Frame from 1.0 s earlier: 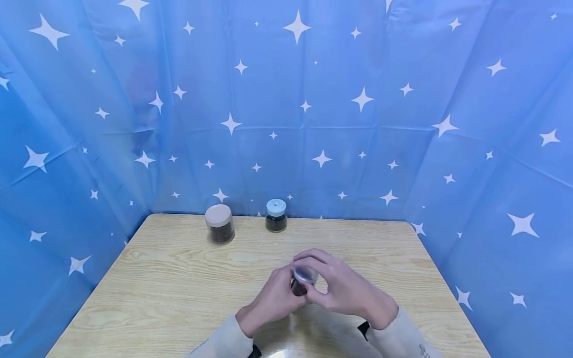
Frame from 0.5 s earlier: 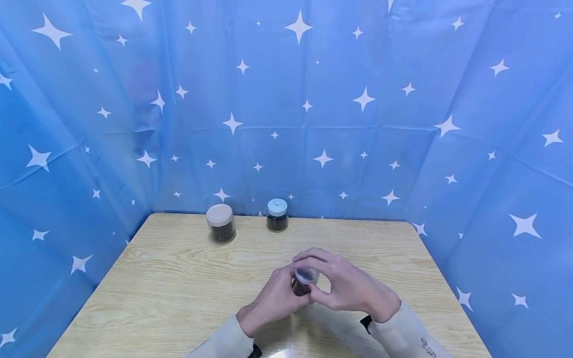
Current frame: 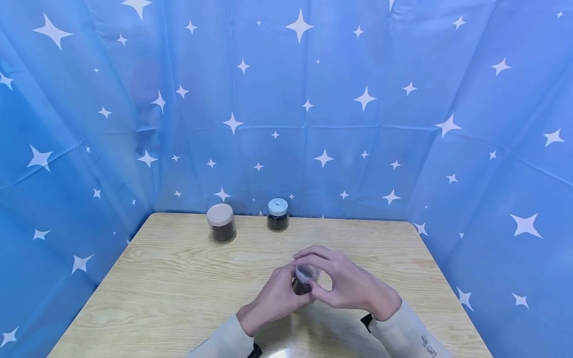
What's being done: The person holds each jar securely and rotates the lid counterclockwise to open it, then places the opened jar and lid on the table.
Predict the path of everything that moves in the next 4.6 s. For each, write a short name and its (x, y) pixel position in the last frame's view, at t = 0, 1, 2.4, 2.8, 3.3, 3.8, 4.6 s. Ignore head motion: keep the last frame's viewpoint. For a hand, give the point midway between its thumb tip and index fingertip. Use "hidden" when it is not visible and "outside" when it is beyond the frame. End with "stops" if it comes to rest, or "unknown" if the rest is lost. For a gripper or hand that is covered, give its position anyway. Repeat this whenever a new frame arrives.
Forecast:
small clear jar of dark contents: (302, 284) (302, 279) (302, 274) (301, 272) (301, 272) (301, 270) (299, 264)
clear round lid: (307, 272) (321, 259) (346, 255) (346, 252) (344, 244) stops
left hand: (322, 287) (323, 283) (322, 278) (322, 277) (322, 276) (321, 275) (320, 268)
right hand: (309, 274) (323, 260) (348, 254) (348, 251) (346, 242) stops

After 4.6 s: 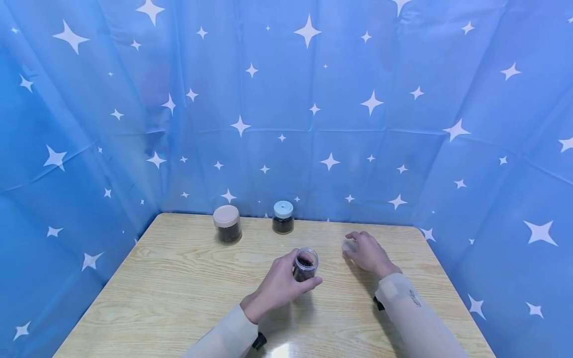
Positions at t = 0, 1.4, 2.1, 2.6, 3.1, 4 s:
small clear jar of dark contents: (304, 266) (310, 239) (312, 235) (316, 232) (319, 232) (318, 238)
left hand: (325, 271) (327, 243) (328, 239) (332, 239) (333, 238) (316, 234)
right hand: (352, 245) (354, 265) (353, 279) (350, 286) stops

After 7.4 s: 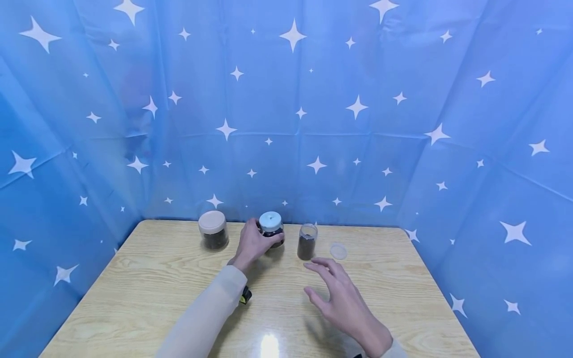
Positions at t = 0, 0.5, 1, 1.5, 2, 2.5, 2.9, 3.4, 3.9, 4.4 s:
squat glass jar of dark contents: (271, 234) (274, 238) (276, 251) (281, 264) (283, 269) (285, 274) (287, 277) (288, 280) (288, 282) (290, 287)
light blue lid: (270, 220) (272, 223) (276, 235) (285, 248) (292, 252) (293, 255) (294, 258) (294, 262) (294, 265) (296, 269)
left hand: (279, 230) (281, 232) (286, 243) (295, 256) (301, 261) (305, 266) (306, 269) (308, 271) (310, 274) (311, 280)
right hand: (313, 277) (309, 270) (306, 263) (295, 253) (293, 252) (294, 256) (293, 258) (291, 262) (292, 266) (293, 272)

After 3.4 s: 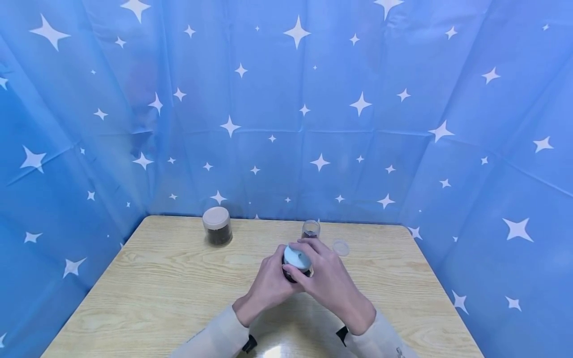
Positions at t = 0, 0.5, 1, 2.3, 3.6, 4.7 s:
squat glass jar of dark contents: (291, 275) (292, 277) (293, 282) (300, 282) (297, 286) (300, 291)
light blue lid: (297, 258) (298, 260) (299, 264) (297, 265) (303, 269) (307, 276)
left hand: (310, 267) (313, 269) (313, 276) (310, 274) (318, 276) (323, 284)
right hand: (295, 258) (295, 261) (296, 267) (293, 263) (299, 269) (303, 277)

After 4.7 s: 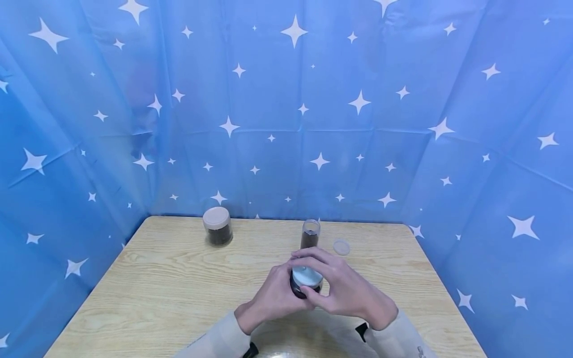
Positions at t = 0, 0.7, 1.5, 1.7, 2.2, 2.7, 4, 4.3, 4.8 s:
squat glass jar of dark contents: (299, 290) (298, 285) (308, 283) (308, 284) (308, 282) (294, 285) (303, 288) (309, 287) (308, 286)
light blue lid: (306, 275) (305, 266) stops
left hand: (323, 283) (319, 276) (316, 275) (316, 275) (315, 273) (318, 275) (319, 276) (315, 277) (313, 276)
right hand: (302, 277) (302, 262) (300, 266) stops

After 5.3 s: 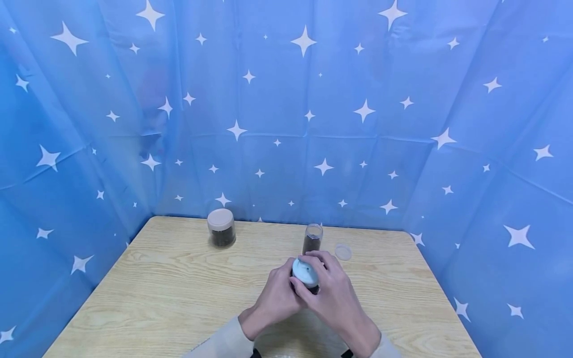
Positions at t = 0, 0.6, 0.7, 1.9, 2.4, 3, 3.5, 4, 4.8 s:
squat glass jar of dark contents: (312, 289) (299, 290) (298, 291) (300, 291) (312, 291) (313, 292) (301, 293) stops
right hand: (303, 271) (303, 275) (304, 276) (303, 274) (303, 272) (304, 274) (303, 276) (306, 285) (304, 280)

